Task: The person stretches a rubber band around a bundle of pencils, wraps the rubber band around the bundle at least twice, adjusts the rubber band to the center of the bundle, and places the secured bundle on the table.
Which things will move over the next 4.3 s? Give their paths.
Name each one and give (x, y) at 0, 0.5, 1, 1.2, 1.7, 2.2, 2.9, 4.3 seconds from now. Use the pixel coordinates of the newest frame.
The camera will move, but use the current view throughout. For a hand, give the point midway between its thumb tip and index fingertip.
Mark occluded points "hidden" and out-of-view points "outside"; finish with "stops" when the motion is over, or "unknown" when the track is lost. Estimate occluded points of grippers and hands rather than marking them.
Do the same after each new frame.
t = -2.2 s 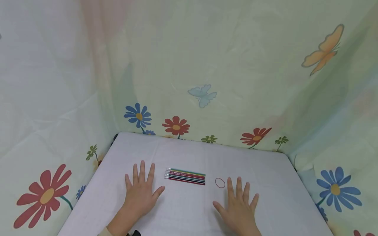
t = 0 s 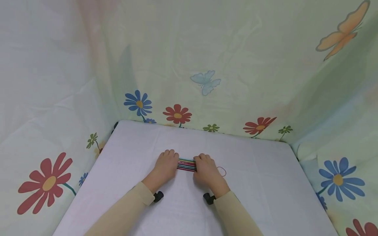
right hand: (204, 165) (203, 166) (202, 168) (202, 169) (202, 168) (202, 167) (202, 166) (203, 157)

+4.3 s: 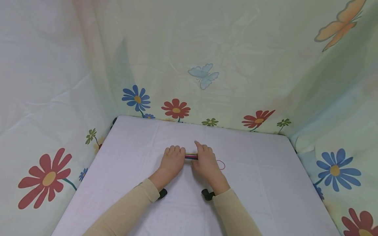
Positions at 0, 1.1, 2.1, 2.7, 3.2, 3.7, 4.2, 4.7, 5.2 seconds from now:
right hand: (202, 152) (209, 146) (209, 152) (208, 154) (209, 154) (215, 153) (225, 155) (225, 162) (226, 163)

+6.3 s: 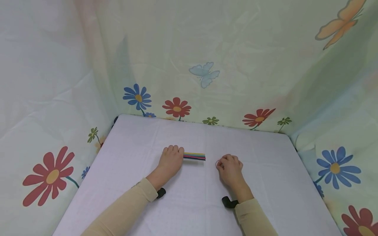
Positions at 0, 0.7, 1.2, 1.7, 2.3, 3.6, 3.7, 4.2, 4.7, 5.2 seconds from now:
bundle of colored pencils: (186, 156) (186, 156) (185, 156) (185, 156) (184, 154) (188, 155) (189, 155) (189, 155) (187, 150) (187, 148)
red rubber band: (219, 164) (213, 160) (213, 157) (213, 158) (209, 162) (209, 159) (206, 158) (202, 158) (199, 154) (201, 149)
right hand: (226, 167) (223, 161) (224, 156) (222, 157) (217, 161) (212, 156) (211, 156) (205, 161) (202, 162) (209, 153)

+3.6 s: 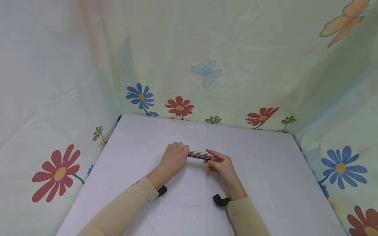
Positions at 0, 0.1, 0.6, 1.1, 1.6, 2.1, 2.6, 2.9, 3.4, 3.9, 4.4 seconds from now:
bundle of colored pencils: (191, 154) (191, 154) (191, 154) (189, 149) (189, 147) (189, 148) (189, 149) (190, 150) (191, 152) stops
red rubber band: (211, 157) (209, 157) (204, 157) (201, 152) (203, 148) (206, 150) (206, 152) (206, 153) (208, 153) (205, 155) (207, 156)
right hand: (215, 155) (214, 155) (208, 160) (205, 161) (212, 152) (223, 150) (223, 150) (223, 150) (220, 150) (212, 153) (216, 156)

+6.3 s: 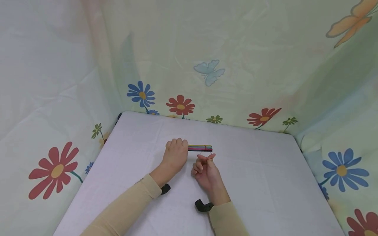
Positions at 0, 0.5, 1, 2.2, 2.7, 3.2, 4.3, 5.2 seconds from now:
right hand: (215, 154) (218, 154) (225, 152) (222, 153) (222, 152) (219, 151) (217, 151) (215, 155)

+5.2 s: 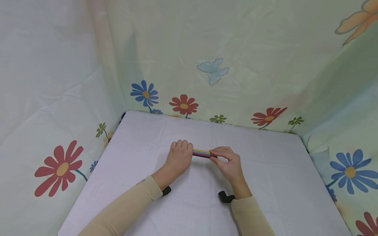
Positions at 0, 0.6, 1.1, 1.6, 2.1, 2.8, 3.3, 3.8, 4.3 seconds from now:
right hand: (218, 155) (215, 156) (218, 156) (216, 157) (215, 156) (216, 155) (213, 157) stops

